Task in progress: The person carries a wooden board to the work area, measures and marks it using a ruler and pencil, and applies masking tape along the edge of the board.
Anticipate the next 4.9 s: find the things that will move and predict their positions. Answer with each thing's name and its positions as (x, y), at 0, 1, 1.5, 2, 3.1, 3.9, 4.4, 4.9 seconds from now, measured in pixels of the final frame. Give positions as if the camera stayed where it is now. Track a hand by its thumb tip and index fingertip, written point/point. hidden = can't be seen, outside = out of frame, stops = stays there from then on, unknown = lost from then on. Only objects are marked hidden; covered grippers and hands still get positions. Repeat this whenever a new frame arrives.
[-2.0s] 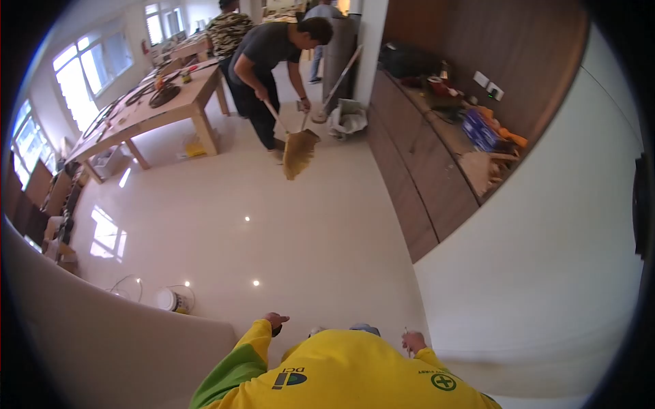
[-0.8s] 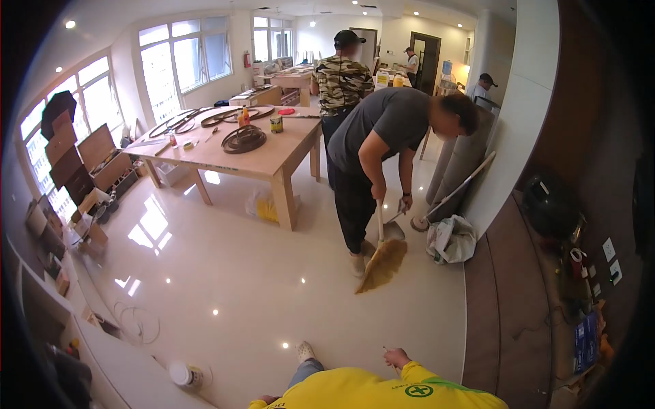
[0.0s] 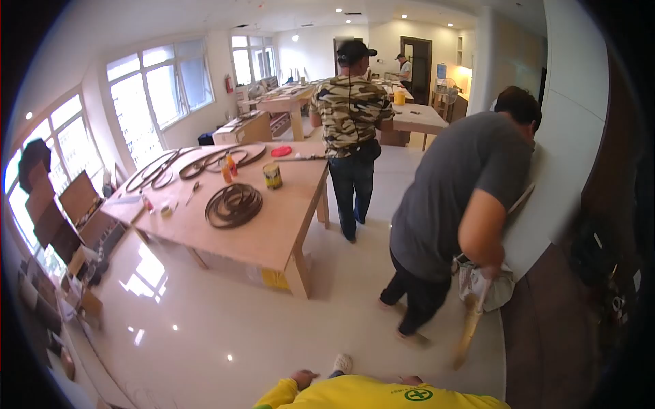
yellow pencil: hidden (407, 253) (430, 233) (446, 217) hidden hidden hidden hidden
left hand: (315, 385)/(318, 375) (363, 220)/(361, 227) (400, 197)/(395, 203) (416, 205)/(412, 209) (394, 159)/(390, 165) (351, 149)/(350, 154) (330, 143)/(329, 147) (308, 132)/(308, 136)
right hand: (399, 385)/(403, 387) (404, 252)/(404, 257) (420, 257)/(421, 260) (442, 217)/(443, 221) (440, 164)/(440, 165) (367, 137)/(364, 139) (325, 131)/(323, 132) (333, 124)/(333, 125)

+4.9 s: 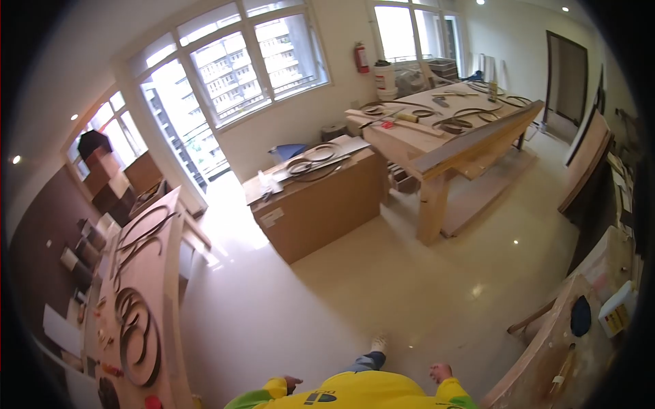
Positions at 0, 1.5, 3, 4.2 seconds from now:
tape measure: hidden hidden (543, 139) (548, 114)
left hand: (304, 385)/(298, 389) (511, 203)/(505, 206) (547, 137)/(543, 140) (550, 113)/(548, 115)
right hand: (430, 371)/(429, 369) (557, 232)/(557, 234) (572, 164)/(572, 166) (569, 135)/(569, 135)

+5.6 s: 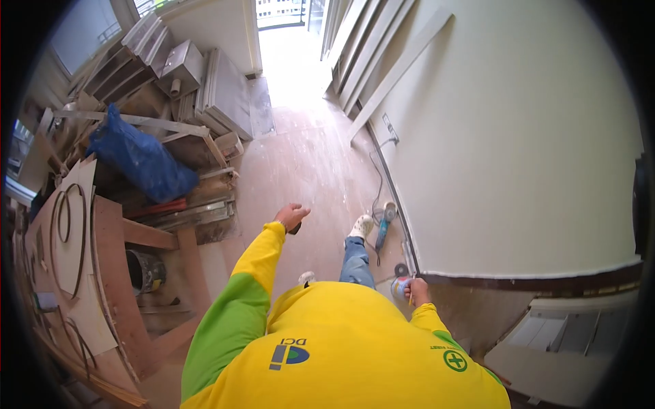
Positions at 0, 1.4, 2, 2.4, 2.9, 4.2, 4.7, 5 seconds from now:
long thin pale wooden board: (397, 74) (394, 71) (366, 99) (368, 154) (347, 186) (309, 186) (310, 204) (310, 209)
tape measure: (295, 227) (302, 265) (228, 287) (246, 302) hidden hidden hidden hidden
yellow pencil: (411, 291) (404, 69) (370, 91) hidden hidden hidden hidden hidden
left hand: (307, 211)/(298, 210) (295, 242)/(290, 254) (226, 266)/(225, 274) (247, 284)/(241, 288) (253, 253)/(251, 254) (310, 234)/(309, 240) (307, 232)/(305, 235) (306, 229)/(305, 235)
right hand: (410, 282)/(409, 282) (408, 46)/(409, 54) (375, 59)/(369, 75) (371, 126)/(359, 139) (346, 168)/(345, 187) (308, 168)/(315, 183) (311, 188)/(319, 201) (311, 191)/(318, 202)

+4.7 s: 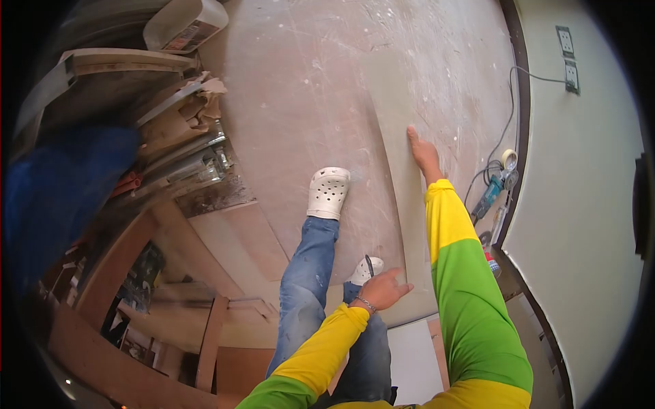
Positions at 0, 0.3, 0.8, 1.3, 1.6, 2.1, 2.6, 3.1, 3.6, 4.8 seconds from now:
long thin pale wooden board: (398, 153) (394, 159) (388, 153) (402, 174) (404, 188) stops
metal can with red and white label: (491, 266) (491, 266) (491, 266) (491, 266) (491, 266) (483, 267) (440, 279) (365, 291) (345, 294) hidden
tape measure: hidden hidden hidden hidden hidden hidden (397, 296) (399, 284) (409, 269) (430, 312)
yellow pencil: hidden hidden (420, 142) (434, 247) (470, 285) hidden hidden hidden (347, 296) (439, 315)
left hand: (409, 286)/(397, 270) (410, 288)/(398, 271) (419, 286)/(406, 270) (420, 286)/(407, 270) (411, 294)/(397, 278) (405, 303)/(393, 290) (412, 280)/(400, 270) (411, 263)/(401, 255) (427, 246)/(413, 234) (455, 328)/(472, 293)
right hand: (410, 127)/(416, 145) (404, 126)/(410, 142) (410, 138)/(416, 147) (431, 246)/(431, 247) (468, 283)/(469, 285) (483, 275)/(485, 276) (444, 303)/(444, 304) (345, 313)/(346, 310) (350, 301)/(349, 295) (451, 311)/(440, 302)

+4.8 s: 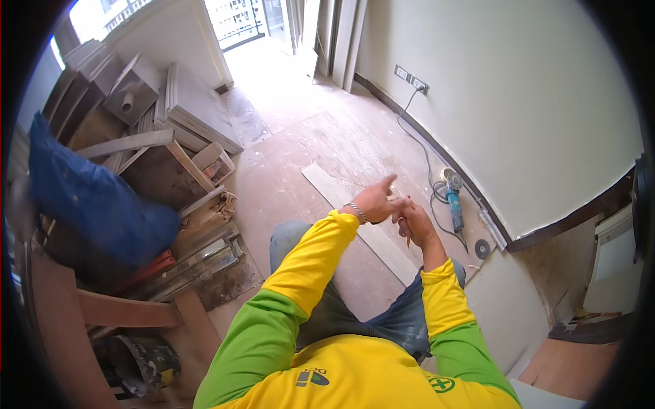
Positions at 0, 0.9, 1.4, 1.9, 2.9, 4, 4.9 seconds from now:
tape measure: (381, 212) (349, 199) (311, 172) (275, 202) (275, 197) stops
yellow pencil: (408, 227) (475, 196) (440, 214) (416, 210) (393, 192) (384, 187) (386, 188)
left hand: (408, 201)/(392, 174) (365, 199)/(358, 197) (328, 169)/(320, 172) (281, 193)/(277, 199) (278, 192)/(276, 195) stops
right hand: (399, 202)/(395, 213) (469, 177)/(471, 185) (430, 198)/(431, 203) (413, 213)/(417, 220) (390, 193)/(393, 199) (381, 189)/(386, 195) (380, 186)/(386, 193)

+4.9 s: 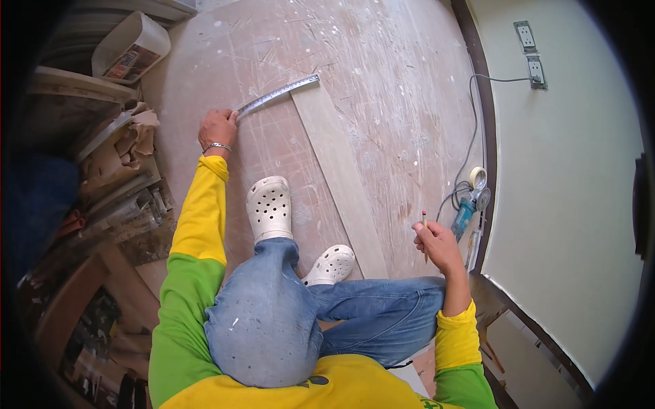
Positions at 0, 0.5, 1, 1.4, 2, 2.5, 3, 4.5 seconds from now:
tape measure: (227, 121) (229, 121) (227, 121) (228, 121) (229, 120) (229, 120) (216, 143) hidden
yellow pencil: (425, 235) (425, 237) (422, 240) (422, 241) (422, 245) (421, 244) (422, 259) (498, 393)
left hand: (235, 113)/(229, 114) (236, 113)/(230, 113) (235, 114)/(230, 114) (236, 114)/(231, 113) (237, 114)/(231, 113) (236, 113)/(231, 114) (218, 117)/(218, 121) (236, 267)/(232, 268)
right hand: (418, 225)/(419, 238) (418, 226)/(419, 239) (417, 229)/(418, 242) (416, 231)/(417, 244) (416, 235)/(416, 247) (415, 235)/(415, 245) (417, 252)/(417, 262) (511, 396)/(510, 386)

